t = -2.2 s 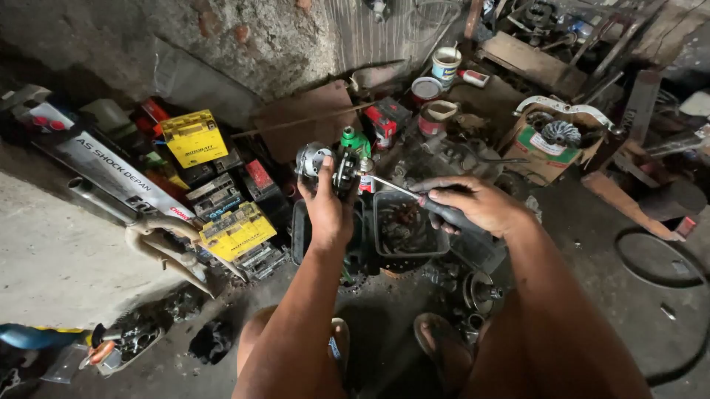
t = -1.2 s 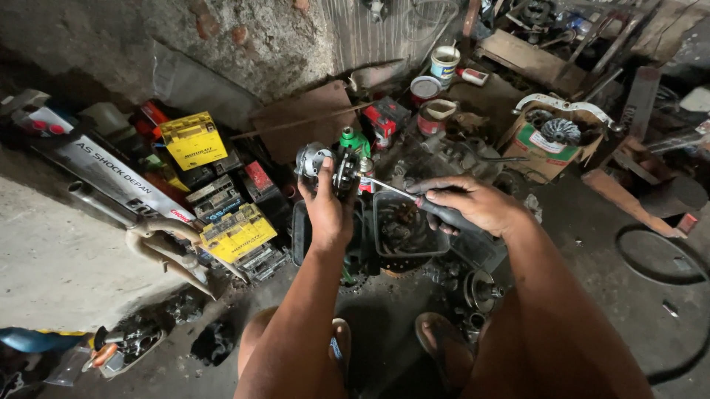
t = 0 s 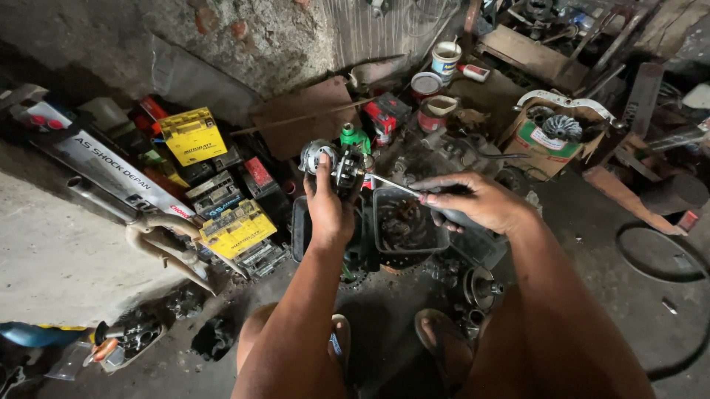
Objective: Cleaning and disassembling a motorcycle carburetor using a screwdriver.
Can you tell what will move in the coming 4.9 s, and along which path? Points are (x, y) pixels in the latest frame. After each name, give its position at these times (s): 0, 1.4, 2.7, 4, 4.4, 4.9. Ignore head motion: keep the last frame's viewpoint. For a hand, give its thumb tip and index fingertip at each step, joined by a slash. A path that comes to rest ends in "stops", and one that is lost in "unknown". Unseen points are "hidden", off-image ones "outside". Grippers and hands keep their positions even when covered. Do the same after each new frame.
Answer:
screwdriver with black and red handle: (424, 198) (425, 196) (422, 199) (419, 197) (416, 190) (430, 162)
left hand: (323, 158)/(314, 167) (329, 158)/(313, 168) (344, 156)/(303, 166) (326, 161)/(296, 175) (325, 156)/(292, 174) (327, 162)/(301, 181)
right hand: (429, 200)/(415, 184) (425, 205)/(419, 184) (423, 210)/(418, 194) (436, 206)/(433, 195) (443, 210)/(439, 194) (457, 165)/(460, 152)

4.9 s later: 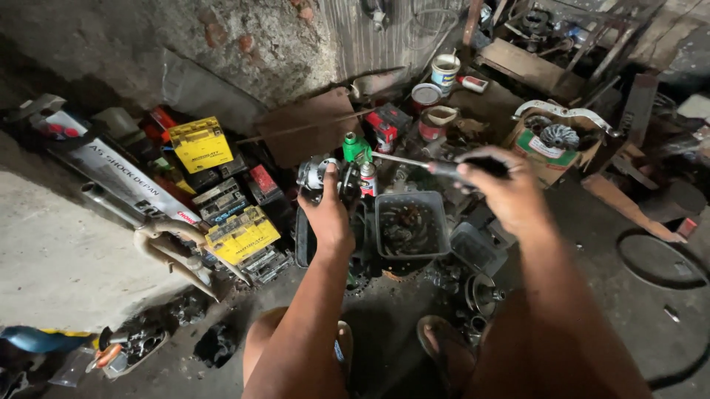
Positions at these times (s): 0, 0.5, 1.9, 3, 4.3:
screwdriver with black and red handle: (430, 167) (420, 178) (418, 176) (417, 177) (398, 198)
right hand: (456, 171)/(458, 158) (440, 180)/(444, 168) (440, 174)/(445, 165) (440, 174)/(443, 165) (427, 184)/(427, 175)

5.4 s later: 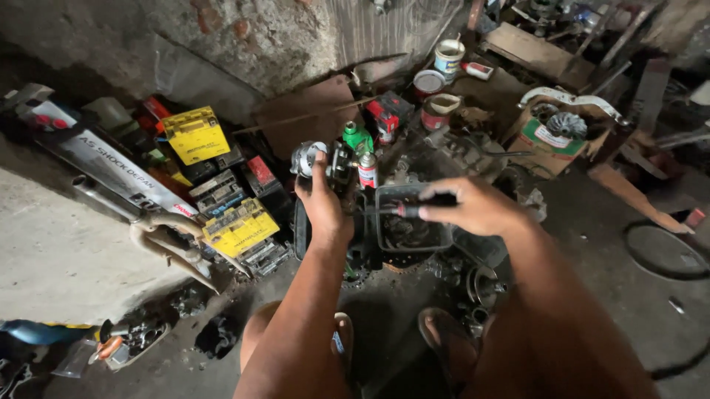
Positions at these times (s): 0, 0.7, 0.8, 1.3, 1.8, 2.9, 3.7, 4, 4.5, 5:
screwdriver with black and red handle: (402, 209) (415, 179) (415, 179) (414, 179) (417, 179) stops
right hand: (420, 222)/(428, 208) (436, 180)/(438, 181) (439, 181)/(440, 177) (440, 186)/(439, 181) (444, 186)/(443, 181) (443, 191)/(442, 182) stops

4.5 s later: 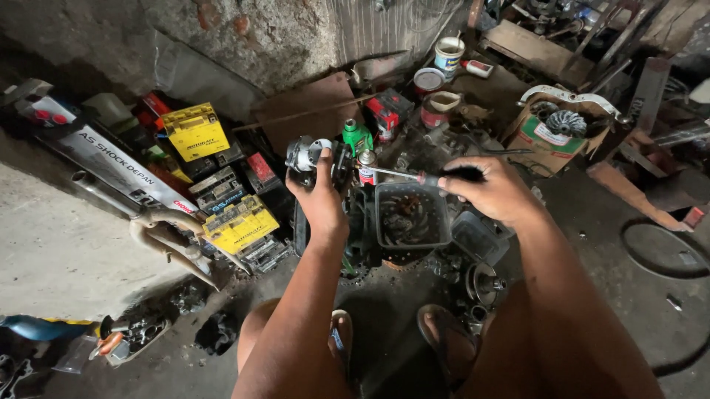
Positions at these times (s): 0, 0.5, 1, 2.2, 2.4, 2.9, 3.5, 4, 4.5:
right hand: (441, 190)/(442, 181) (442, 189)/(441, 181) (441, 190)/(444, 181) (443, 190)/(443, 182) (442, 192)/(442, 185) (441, 191)/(442, 183) (443, 190)/(443, 184) (442, 191)/(442, 191) (444, 173)/(452, 152)

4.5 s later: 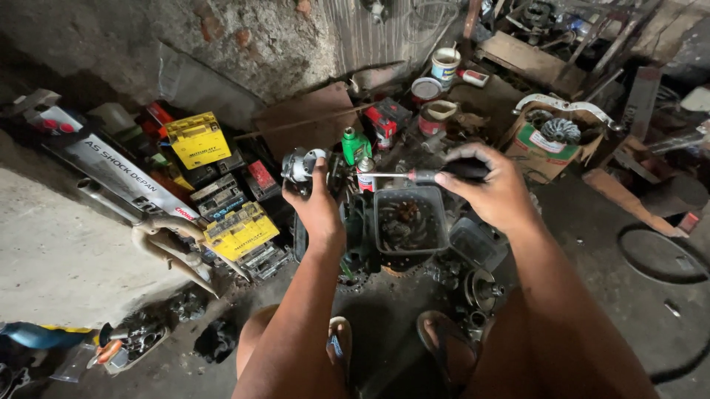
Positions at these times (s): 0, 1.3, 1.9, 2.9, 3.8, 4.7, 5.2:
right hand: (441, 179)/(449, 158) (443, 166)/(444, 142) (446, 154)/(448, 152) (441, 168)/(449, 161) (441, 178)/(450, 153) (431, 177)/(443, 149) (434, 169)/(443, 153)

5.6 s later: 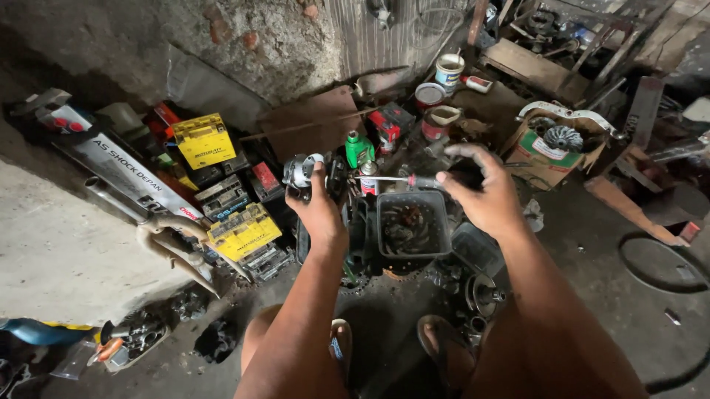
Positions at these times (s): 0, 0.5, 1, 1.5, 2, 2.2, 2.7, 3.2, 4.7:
metal motorcycle carburetor: (314, 173) (314, 173) (319, 172) (318, 168) (326, 168) (332, 170) stops
screwdriver with black and red handle: (412, 181) (410, 181) (400, 203) (413, 191) (423, 167) (410, 163) (399, 165) (392, 172) (393, 172)
left hand: (321, 162)/(292, 184) (320, 163)/(294, 184) (326, 160)/(295, 181) (323, 161)/(296, 183) (336, 158)/(304, 178) (343, 164)/(309, 183) (350, 169)/(312, 186) stops
right hand: (442, 178)/(452, 153) (450, 173)/(450, 155) (439, 180)/(439, 170) (454, 161)/(446, 161) (400, 180)/(408, 185) (388, 178)/(398, 194) (377, 185)/(387, 195) (381, 180)/(395, 191) (381, 195)/(386, 188)

